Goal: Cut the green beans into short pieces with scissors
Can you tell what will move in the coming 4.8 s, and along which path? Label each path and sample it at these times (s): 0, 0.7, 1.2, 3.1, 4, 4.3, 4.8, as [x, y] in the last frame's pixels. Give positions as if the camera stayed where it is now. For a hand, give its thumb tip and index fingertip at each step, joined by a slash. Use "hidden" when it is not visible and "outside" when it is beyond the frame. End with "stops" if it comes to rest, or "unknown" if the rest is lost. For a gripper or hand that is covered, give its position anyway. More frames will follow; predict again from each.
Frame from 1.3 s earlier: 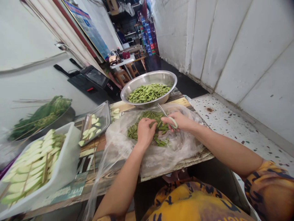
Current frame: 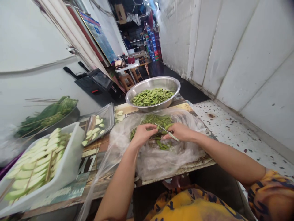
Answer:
scissors with pale green handles: [168, 133] [167, 130] [166, 130] [172, 121] [167, 131] [168, 130] [170, 126]
handful of green bean pods: [157, 128] [153, 126] [152, 128] [158, 125] [156, 132] [154, 126] [151, 125]
left hand: [158, 130]/[157, 128] [153, 124]/[150, 123] [155, 121]/[152, 124] [161, 121]/[160, 119] [158, 128]/[158, 131] [155, 123]/[153, 121] [152, 123]/[149, 122]
right hand: [162, 138]/[173, 138] [159, 134]/[164, 137] [158, 134]/[164, 138] [164, 124]/[171, 129] [161, 137]/[172, 138] [161, 133]/[168, 137] [161, 129]/[170, 135]

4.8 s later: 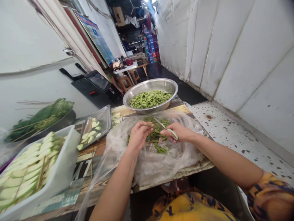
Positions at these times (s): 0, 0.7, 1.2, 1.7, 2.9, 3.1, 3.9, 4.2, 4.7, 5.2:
handful of green bean pods: [149, 128] [149, 130] [150, 132] hidden [152, 130] [151, 130] [140, 133] [146, 133] [155, 133] [153, 133]
left hand: [149, 126]/[147, 125] [152, 135]/[151, 136] [149, 131]/[153, 129] [157, 130]/[158, 129] [156, 127]/[154, 128] [154, 124]/[153, 128] [145, 127]/[146, 128] [154, 142]/[154, 141] [155, 130]/[154, 131] [156, 130]/[154, 131]
right hand: [159, 132]/[168, 138] [160, 130]/[170, 135] [160, 132]/[171, 136] [160, 132]/[171, 136] [159, 137]/[169, 140] [158, 136]/[166, 141] [158, 130]/[164, 136] [158, 132]/[166, 137] [158, 140]/[167, 144] [158, 137]/[168, 141]

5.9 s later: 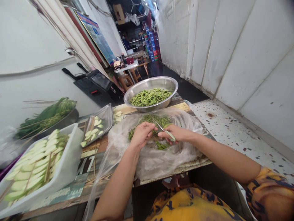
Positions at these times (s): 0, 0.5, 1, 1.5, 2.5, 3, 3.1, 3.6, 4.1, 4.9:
scissors with pale green handles: [164, 131] [166, 128] [166, 128] [166, 128] [165, 132] [165, 133] [165, 134] [165, 131] [166, 130] [172, 117]
handful of green bean pods: [154, 130] [147, 134] [152, 138] [156, 142] [153, 133] [155, 134] [155, 132] [148, 126] [154, 126] [134, 97]
left hand: [156, 124]/[153, 127] [153, 130]/[152, 131] [163, 146]/[165, 147] [155, 142]/[157, 143] [154, 131]/[155, 135] [156, 133]/[154, 138] [158, 134]/[153, 139] [149, 124]/[151, 124] [155, 127]/[153, 127] [135, 96]/[136, 95]
right hand: [157, 135]/[165, 140] [158, 131]/[168, 136] [158, 133]/[169, 137] [159, 134]/[168, 137] [159, 138]/[167, 140] [159, 140]/[172, 141] [159, 141]/[172, 141] [157, 134]/[166, 140] [157, 133]/[165, 139] [164, 116]/[167, 123]

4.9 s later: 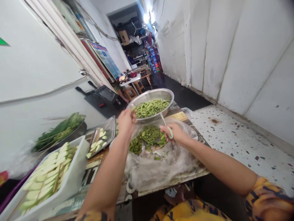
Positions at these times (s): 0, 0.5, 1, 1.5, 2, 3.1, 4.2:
scissors with pale green handles: [167, 127] [169, 125] [169, 124] [171, 123] [164, 133] [162, 139] [171, 122]
left hand: [133, 110]/[134, 109] [152, 127]/[149, 122] [147, 123]/[148, 123] [165, 137]/[164, 138] [151, 133]/[147, 134] [152, 132]/[149, 135] [147, 126]/[146, 127]
right hand: [159, 127]/[163, 134] [161, 123]/[164, 130] [162, 124]/[166, 130] [164, 122]/[167, 127] [156, 134]/[164, 140] [154, 143]/[162, 148] [165, 121]/[168, 126]

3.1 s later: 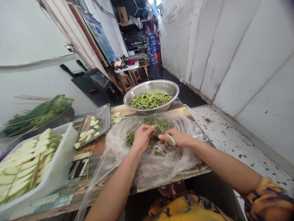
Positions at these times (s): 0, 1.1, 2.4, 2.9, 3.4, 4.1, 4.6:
scissors with pale green handles: [165, 134] [177, 116] [173, 119] [168, 125] [164, 139] [162, 143] [160, 148]
small bunch of green bean pods: hidden hidden hidden hidden hidden [143, 143] [148, 146]
left hand: [156, 125]/[151, 128] [148, 118]/[147, 119] [135, 114]/[133, 109] [148, 163]/[152, 153] [141, 156]/[144, 154] [146, 145]/[144, 142] [151, 147]/[150, 148]
right hand: [157, 137]/[164, 142] [170, 115]/[173, 120] [167, 120]/[168, 123] [163, 128]/[165, 129] [161, 140]/[165, 136] [156, 152]/[165, 152] [153, 159]/[166, 158]

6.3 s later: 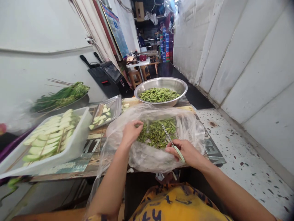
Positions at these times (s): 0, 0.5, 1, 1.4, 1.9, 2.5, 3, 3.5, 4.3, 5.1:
scissors with pale green handles: [174, 145] [171, 148] [169, 145] [169, 145] [186, 135] [180, 140] [176, 142] [175, 142] [184, 141] [175, 140]
small bunch of green bean pods: [153, 138] [156, 137] [158, 136] [159, 137] [152, 133] [164, 127] [163, 133] [161, 130] [164, 124] [165, 131]
left hand: [142, 127]/[143, 126] [148, 125]/[147, 126] [161, 132]/[159, 135] [163, 133]/[160, 136] [157, 128]/[156, 127] [166, 128]/[163, 129] [167, 134]/[162, 136] [162, 127]/[157, 130] [164, 123]/[163, 125] [166, 130]/[165, 131]
right hand: [165, 149]/[169, 152] [164, 151]/[167, 155] [160, 148]/[170, 154] [160, 148]/[170, 154] [176, 130]/[175, 136] [171, 141]/[175, 148] [167, 145]/[177, 151] [167, 145]/[173, 152] [176, 134]/[174, 141] [167, 143]/[175, 149]

